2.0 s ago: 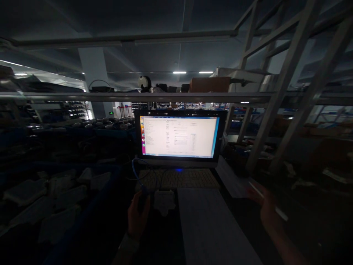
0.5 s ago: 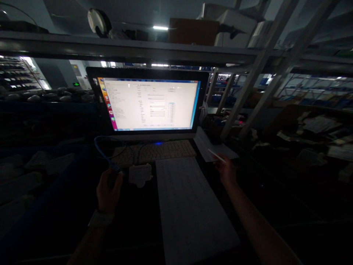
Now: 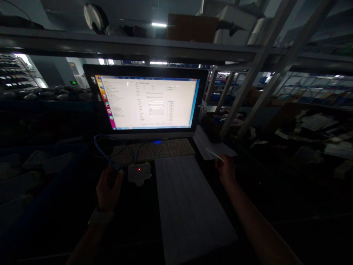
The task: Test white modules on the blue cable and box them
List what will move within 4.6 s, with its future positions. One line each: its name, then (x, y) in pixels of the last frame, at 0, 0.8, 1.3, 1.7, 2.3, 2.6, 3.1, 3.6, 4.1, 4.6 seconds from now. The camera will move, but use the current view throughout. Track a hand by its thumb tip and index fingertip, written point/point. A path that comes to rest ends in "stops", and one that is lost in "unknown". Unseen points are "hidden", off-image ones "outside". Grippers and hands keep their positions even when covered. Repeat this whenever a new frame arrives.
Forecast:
white pen: (218, 157) (218, 153) (219, 153) (215, 150) (217, 151) (217, 153) (216, 152) (221, 152) (223, 156) (217, 154)
right hand: (221, 155)/(221, 156) (234, 153)/(220, 149) (231, 152)/(219, 149) (232, 152)/(219, 149) (234, 152)/(219, 148) (233, 153)/(220, 151) (235, 152)/(219, 149) (234, 152)/(219, 150) (234, 152)/(219, 150) (232, 153)/(222, 149)

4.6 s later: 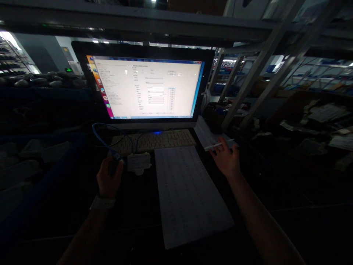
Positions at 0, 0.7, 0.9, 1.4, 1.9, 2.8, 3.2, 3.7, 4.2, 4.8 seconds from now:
white pen: (218, 144) (219, 149) (221, 148) (219, 141) (216, 141) (214, 144) (209, 138) (213, 145) (222, 136) (224, 151)
right hand: (234, 143)/(224, 139) (222, 145)/(223, 150) (225, 143)/(225, 149) (236, 142)/(222, 139) (233, 143)/(221, 139) (237, 143)/(219, 138) (237, 144)/(219, 138) (235, 144)/(218, 139) (232, 144)/(218, 140) (225, 144)/(223, 148)

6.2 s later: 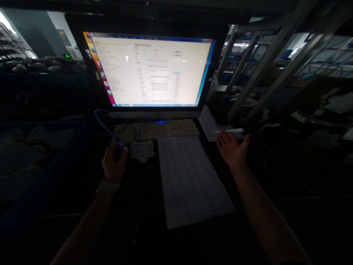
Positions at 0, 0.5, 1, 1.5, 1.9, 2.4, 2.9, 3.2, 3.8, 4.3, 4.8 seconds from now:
white pen: (232, 131) (225, 129) (222, 130) (226, 145) (229, 146) (230, 146) (230, 147) (230, 147) (231, 145) (230, 148) (230, 148)
right hand: (251, 132)/(230, 131) (249, 132)/(230, 129) (248, 131)/(229, 130) (220, 137)/(220, 135) (222, 138)/(223, 134) (222, 140)/(225, 134) (223, 140)/(226, 134) (222, 139)/(225, 133) (225, 140)/(227, 134) stops

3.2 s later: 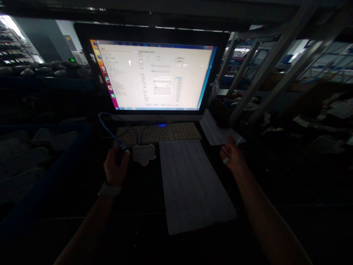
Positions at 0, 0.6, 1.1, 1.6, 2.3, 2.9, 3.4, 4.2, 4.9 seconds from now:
white pen: (232, 151) (233, 149) (232, 152) (233, 153) (233, 154) (233, 152) (221, 151) (196, 182) (191, 181)
right hand: (225, 143)/(228, 137) (227, 144)/(229, 139) (226, 144)/(229, 140) (225, 144)/(229, 140) (227, 146)/(230, 141) (227, 146)/(231, 142) (219, 146)/(215, 141) (174, 182)/(179, 191) (174, 184)/(181, 190)

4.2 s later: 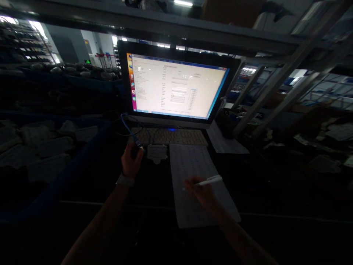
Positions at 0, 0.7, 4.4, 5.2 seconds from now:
white pen: (205, 182) (199, 182) (243, 157) (218, 177)
white module with red LED: (157, 152) (157, 152) (219, 154) (152, 172)
blue cable: (124, 122) (124, 122) (126, 132) (126, 132)
left hand: (142, 149)/(138, 146) (142, 149)/(139, 146) (165, 189)/(170, 176) (150, 188)/(152, 175)
right hand: (185, 180)/(188, 189) (183, 184)/(190, 189) (230, 160)/(230, 155) (204, 177)/(204, 175)

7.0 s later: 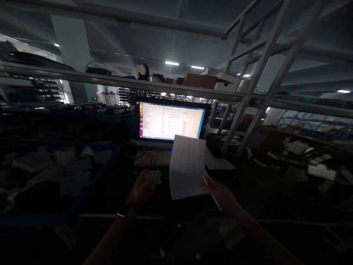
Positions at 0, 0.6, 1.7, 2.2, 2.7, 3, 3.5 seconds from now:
white pen: (212, 193) (211, 169) (216, 161) (214, 158) (215, 152) (215, 154) (218, 154)
white module with red LED: (153, 178) (161, 170) stops
left hand: (152, 188)/(152, 181) (161, 178)/(161, 171) (161, 177)/(161, 171) (160, 178)/(161, 171) stops
right hand: (211, 189)/(199, 187) (202, 166)/(198, 163) (220, 161)/(216, 159) (222, 158)/(218, 160) (227, 156)/(215, 154) (214, 156)/(216, 159) (221, 156)/(213, 153)

